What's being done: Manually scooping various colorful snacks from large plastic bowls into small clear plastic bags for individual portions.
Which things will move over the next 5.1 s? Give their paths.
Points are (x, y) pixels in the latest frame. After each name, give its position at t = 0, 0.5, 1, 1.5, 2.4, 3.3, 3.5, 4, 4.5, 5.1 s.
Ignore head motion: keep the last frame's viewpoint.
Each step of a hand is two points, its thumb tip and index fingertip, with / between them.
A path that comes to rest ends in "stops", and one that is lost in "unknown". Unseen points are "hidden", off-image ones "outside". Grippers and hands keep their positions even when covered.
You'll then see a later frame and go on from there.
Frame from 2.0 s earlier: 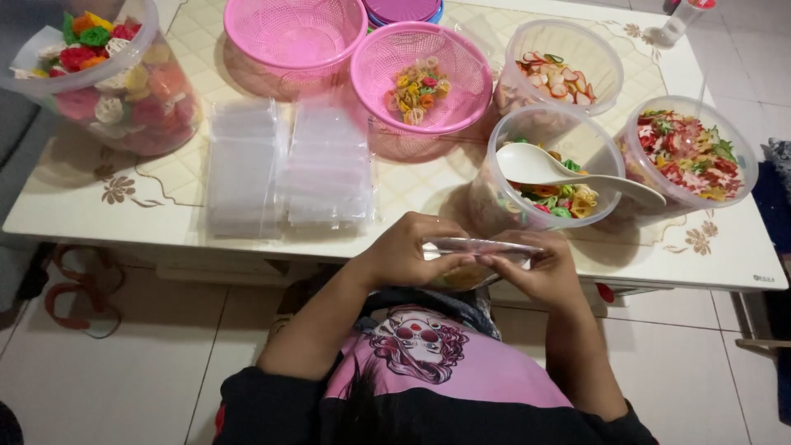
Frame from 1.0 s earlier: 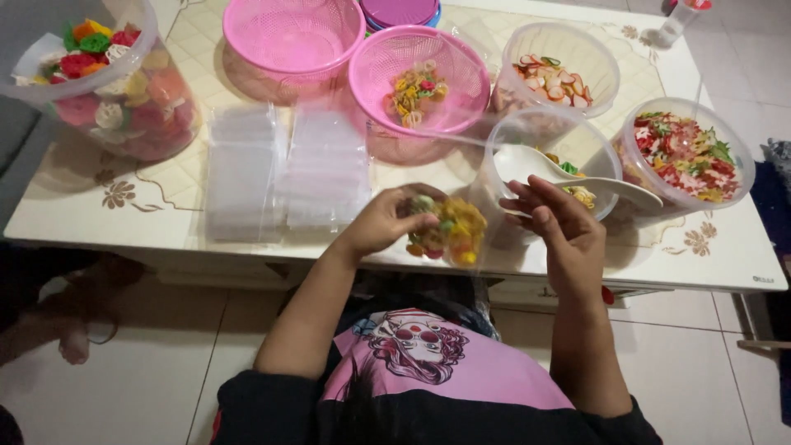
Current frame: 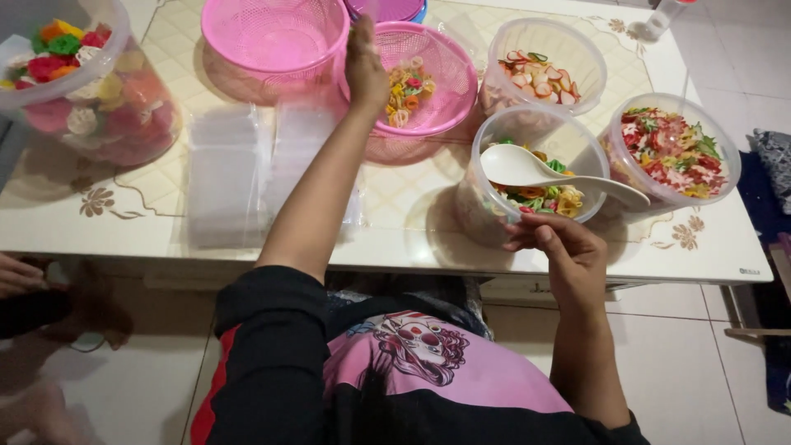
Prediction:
clear plastic bag: hidden hidden hidden (311, 166) (393, 169) (463, 231) (461, 233) (464, 242) (463, 241) (465, 252)
left hand: (366, 64)/(361, 9) (379, 102)/(387, 100) (346, 120)/(345, 106) (322, 156)/(316, 121) (366, 193)/(355, 195) (459, 311)/(488, 212) (463, 289)/(477, 211) (464, 302)/(477, 219) (465, 297)/(471, 217) (470, 309)/(483, 231)
right hand: (542, 231)/(524, 218) (536, 231)/(519, 222) (532, 243)/(517, 232) (515, 244)/(501, 237) (463, 261)/(448, 249) (469, 225)/(457, 222) (461, 226)/(456, 222) (452, 255)/(467, 231) (457, 261)/(468, 232) (461, 280)/(473, 249)

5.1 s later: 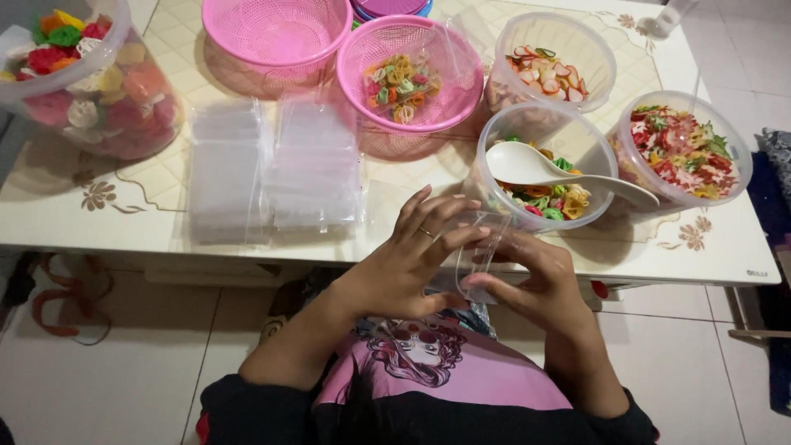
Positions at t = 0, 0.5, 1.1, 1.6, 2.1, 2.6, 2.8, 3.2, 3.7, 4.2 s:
clear plastic bag: (472, 253) (421, 221) (444, 221) (440, 214) (447, 218) (443, 214) (445, 217) (442, 216) stops
white plastic spoon: (540, 168) (538, 170) (560, 159) (537, 179) (555, 154) (572, 133) (549, 148) (555, 150) (566, 142) (546, 158)
yellow flower cracker: hidden hidden hidden hidden hidden hidden (511, 155) (522, 148) (414, 223) (412, 224)
left hand: (476, 312)/(490, 233) (437, 274)/(412, 181) (452, 276)/(440, 191) (454, 258)/(434, 180) (466, 247)/(443, 177) (464, 241)/(439, 175) (466, 246)/(444, 178) (463, 246)/(441, 176) stops
right hand: (467, 282)/(479, 251) (574, 190)/(581, 175) (625, 152)/(607, 153) (576, 179)/(576, 177) (631, 177)/(624, 172) (635, 137)/(637, 136) (603, 149)/(595, 146) (617, 176)/(609, 166) (632, 146)/(629, 153) (605, 168)/(598, 163)

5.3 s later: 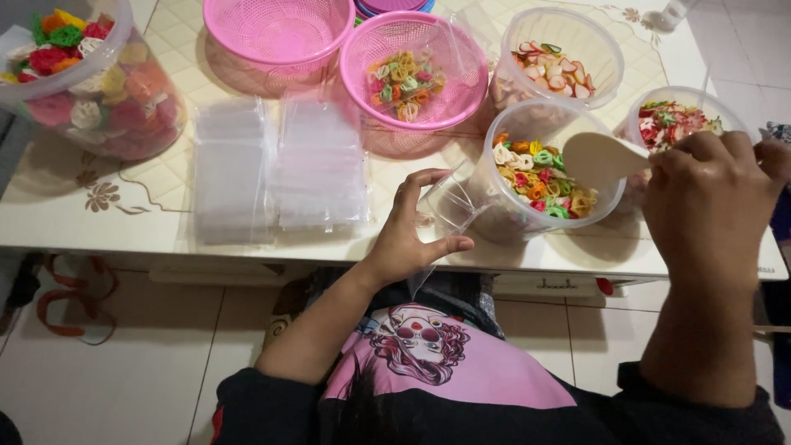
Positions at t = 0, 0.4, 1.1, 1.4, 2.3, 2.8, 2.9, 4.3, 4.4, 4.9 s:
clear plastic bag: (446, 214) (450, 215) (449, 214) (446, 212) (442, 213) (445, 214) (446, 214) (415, 205) (417, 208) (422, 218)
white plastic spoon: (603, 159) (567, 188) (555, 155) (570, 155) (554, 182) (566, 168) (557, 163) (559, 175) stops
red flower cracker: hidden (529, 179) (525, 158) (531, 154) (421, 229) (423, 230) (424, 229) (424, 216) (424, 219) (429, 225)
light green flower cracker: hidden hidden hidden hidden (519, 190) (535, 168) (525, 164) (406, 196) (407, 199) (406, 205)
left hand: (469, 245)/(447, 177) (472, 247)/(450, 178) (470, 245)/(448, 176) (467, 243)/(446, 175) (465, 243)/(443, 176) (468, 246)/(448, 178) (469, 246)/(449, 178) (378, 173)/(363, 146) (379, 174)/(362, 149) (365, 180)/(374, 143)
right hand: (650, 170)/(658, 165) (625, 192)/(619, 187) (616, 163)/(610, 164) (633, 170)/(634, 179) (609, 191)/(611, 194) (636, 188)/(643, 192) (632, 184)/(632, 186) (468, 260)/(467, 258) (457, 268)/(462, 271) (466, 236)/(466, 238)

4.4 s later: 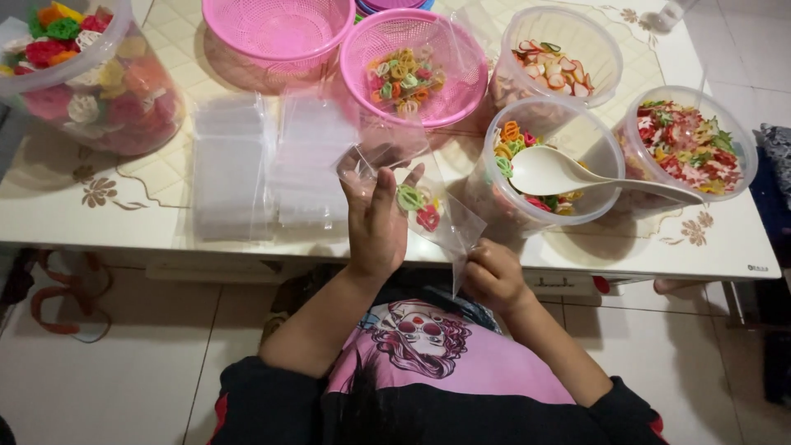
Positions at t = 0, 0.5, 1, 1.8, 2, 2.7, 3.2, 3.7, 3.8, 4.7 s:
clear plastic bag: (420, 206) (427, 216) (426, 211) (440, 210) (444, 214) (450, 223) stops
white plastic spoon: (562, 174) (562, 174) (562, 174) (556, 165) (556, 158) (572, 174) (547, 148) (552, 149) (552, 152) (577, 138)
left hand: (385, 172)/(366, 147) (370, 178)/(379, 141) (380, 194)/(363, 144) (460, 237)/(427, 163) (467, 235)/(437, 169) (476, 243)/(448, 177) (484, 247)/(456, 180) (479, 246)/(451, 178) (477, 245)/(450, 177) (483, 247)/(453, 179)
right hand: (459, 267)/(465, 270) (470, 235)/(470, 237) (463, 260)/(466, 246) (605, 180)/(619, 171) (606, 177)/(616, 168) (632, 192)/(644, 187) (615, 161)/(628, 166) (596, 158)/(605, 154) (602, 163)/(609, 159) (632, 149)/(644, 145)

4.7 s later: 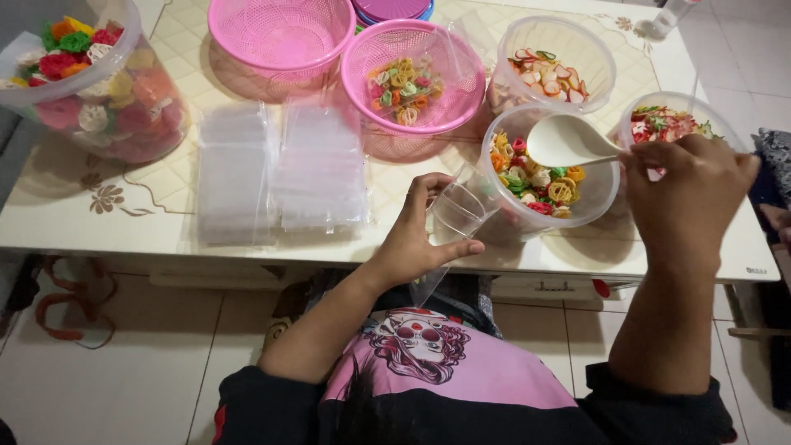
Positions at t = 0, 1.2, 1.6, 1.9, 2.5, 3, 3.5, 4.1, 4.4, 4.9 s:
white plastic spoon: (571, 142) (548, 143) (545, 160) (533, 161) (532, 163) (546, 162) (545, 163) (565, 144) (565, 176) (550, 173)
right hand: (625, 153)/(637, 149) (609, 161)/(624, 158) (594, 170)/(609, 169) (580, 170)/(590, 169) (594, 179)/(608, 176) (592, 174)/(607, 171) (597, 178)/(606, 168) (620, 167)/(634, 169) (623, 182)/(633, 178) (611, 187)/(619, 182)

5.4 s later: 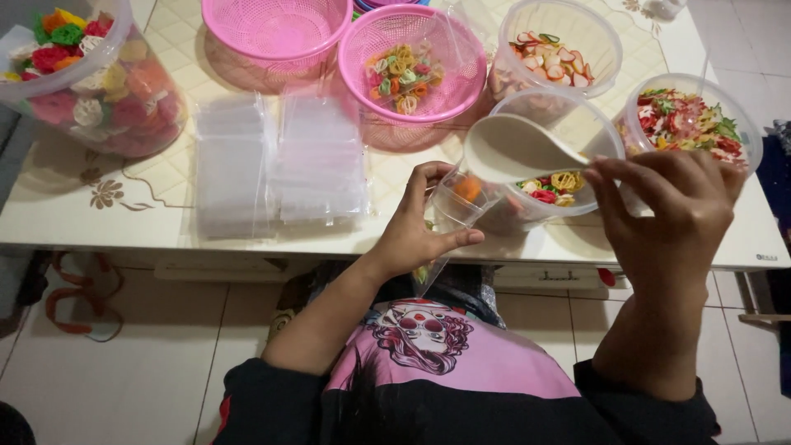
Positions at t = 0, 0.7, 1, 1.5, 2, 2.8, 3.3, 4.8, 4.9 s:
white plastic spoon: (519, 150) (534, 168) (534, 168) (527, 154) (564, 184) (564, 186) (557, 188) (550, 176) (550, 178)
right hand: (585, 166)/(604, 167) (587, 175)/(599, 172) (586, 177)/(600, 175) (596, 169)/(613, 166) (626, 190)/(634, 194) (626, 193)/(642, 189) (606, 189)/(618, 189) (604, 177)/(618, 185) (606, 180)/(620, 187)

